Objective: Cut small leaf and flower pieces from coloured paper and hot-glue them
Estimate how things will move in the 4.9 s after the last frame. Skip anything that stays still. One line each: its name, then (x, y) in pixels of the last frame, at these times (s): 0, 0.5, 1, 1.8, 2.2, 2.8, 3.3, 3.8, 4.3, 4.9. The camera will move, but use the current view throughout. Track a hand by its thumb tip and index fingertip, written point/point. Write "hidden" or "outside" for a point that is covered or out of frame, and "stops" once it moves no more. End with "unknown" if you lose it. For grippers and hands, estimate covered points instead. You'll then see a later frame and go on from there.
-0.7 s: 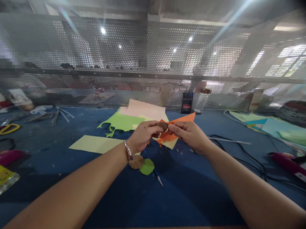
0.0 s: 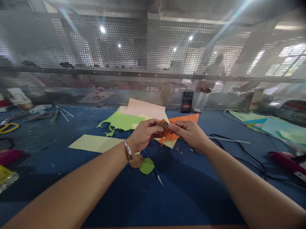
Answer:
orange paper sheet: (183, 122) (183, 121) (183, 122) (183, 122) (182, 121) (180, 122) (181, 128) (179, 124) stops

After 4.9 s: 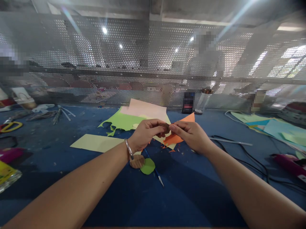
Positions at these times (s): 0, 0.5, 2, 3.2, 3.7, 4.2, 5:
orange paper sheet: (181, 124) (182, 125) (182, 128) (178, 131) (178, 132) stops
dark thread snips: hidden hidden (178, 125) (174, 120) (175, 119) (177, 125) hidden
left hand: (170, 128)/(169, 130) (170, 129)/(170, 130) (170, 125)/(168, 124) (171, 127)/(167, 121) (171, 125)/(169, 124) (172, 128)/(170, 129) (169, 125)/(166, 126)
right hand: (169, 126)/(172, 136) (170, 124)/(173, 135) (169, 126)/(168, 131) (171, 122)/(173, 129) (172, 121)/(173, 130) (170, 125)/(171, 133) (174, 119)/(173, 130)

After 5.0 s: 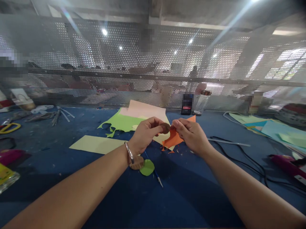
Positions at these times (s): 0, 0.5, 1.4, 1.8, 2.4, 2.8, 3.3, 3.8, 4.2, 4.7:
right hand: (173, 121)/(172, 131) (169, 123)/(170, 133) (169, 126)/(171, 131) stops

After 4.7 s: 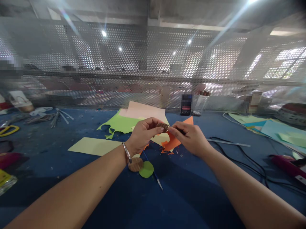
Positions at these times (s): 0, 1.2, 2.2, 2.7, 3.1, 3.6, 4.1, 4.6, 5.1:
orange paper sheet: (177, 134) (176, 135) (177, 138) (175, 141) (176, 141) (167, 126) (139, 109) (133, 120) (128, 125)
small brown cardboard disc: (164, 128) (162, 130) (163, 133) (163, 136) (159, 170) stops
dark thread snips: (178, 130) (176, 131) (178, 129) (177, 128) (179, 126) (184, 127) (172, 136) (169, 152) (168, 152)
orange paper circle: hidden hidden hidden (163, 144) hidden hidden hidden hidden (154, 157)
left hand: (166, 129)/(164, 127) (167, 132)/(164, 130) (167, 135)/(166, 131) (169, 136)/(163, 133) (162, 155)/(159, 154) (167, 135)/(162, 120) (135, 120)/(132, 123) (129, 119)/(126, 116) (149, 146)/(148, 144)
right hand: (168, 129)/(173, 137) (168, 131)/(174, 138) (169, 128)/(174, 137) (168, 129)/(174, 136) (178, 131)/(181, 133) (177, 128)/(182, 132) (170, 139)/(172, 141) (169, 155)/(172, 149) (164, 168)/(162, 166)

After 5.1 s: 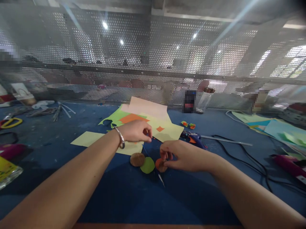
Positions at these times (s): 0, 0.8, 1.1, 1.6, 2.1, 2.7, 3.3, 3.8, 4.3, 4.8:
small brown cardboard disc: (163, 166) (172, 166) stops
green paper circle: (147, 165) (155, 146) (159, 133) (164, 131) (166, 128) (167, 128) (166, 128) (166, 128) (167, 127) (163, 124)
left hand: (151, 141)/(150, 140) (157, 147)/(161, 142) (163, 133)/(159, 133) (169, 126)/(167, 132) (171, 132)/(167, 133) (171, 131)/(165, 135) (170, 129)/(163, 136) (170, 129)/(164, 136) (170, 127)/(163, 135) (168, 124)/(160, 133)
right hand: (166, 164)/(164, 162) (169, 148)/(170, 147) (165, 141)/(163, 138) (172, 134)/(172, 135) (171, 132)/(172, 135) (171, 131)/(172, 134) (169, 131)/(170, 132) (168, 130)/(172, 132) (166, 132)/(169, 134) (174, 128)/(173, 129)

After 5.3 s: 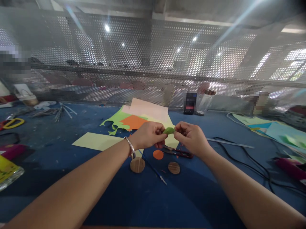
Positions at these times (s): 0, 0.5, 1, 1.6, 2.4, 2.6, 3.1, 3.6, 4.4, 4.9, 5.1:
left hand: (171, 136)/(165, 138) (169, 139)/(172, 134) (166, 127)/(162, 126) (169, 128)/(172, 129) (170, 126)/(169, 129) (171, 125)/(171, 126) (174, 130)/(170, 124) (171, 132)/(171, 125) (176, 132)/(171, 136) (175, 133)/(171, 135) (173, 127)/(171, 132)
right hand: (175, 133)/(177, 136) (172, 137)/(174, 140) (170, 137)/(168, 135) (172, 132)/(172, 132) (172, 134)/(171, 136) (172, 132)/(172, 133) (171, 130)/(174, 131) (171, 130)/(172, 131) stops

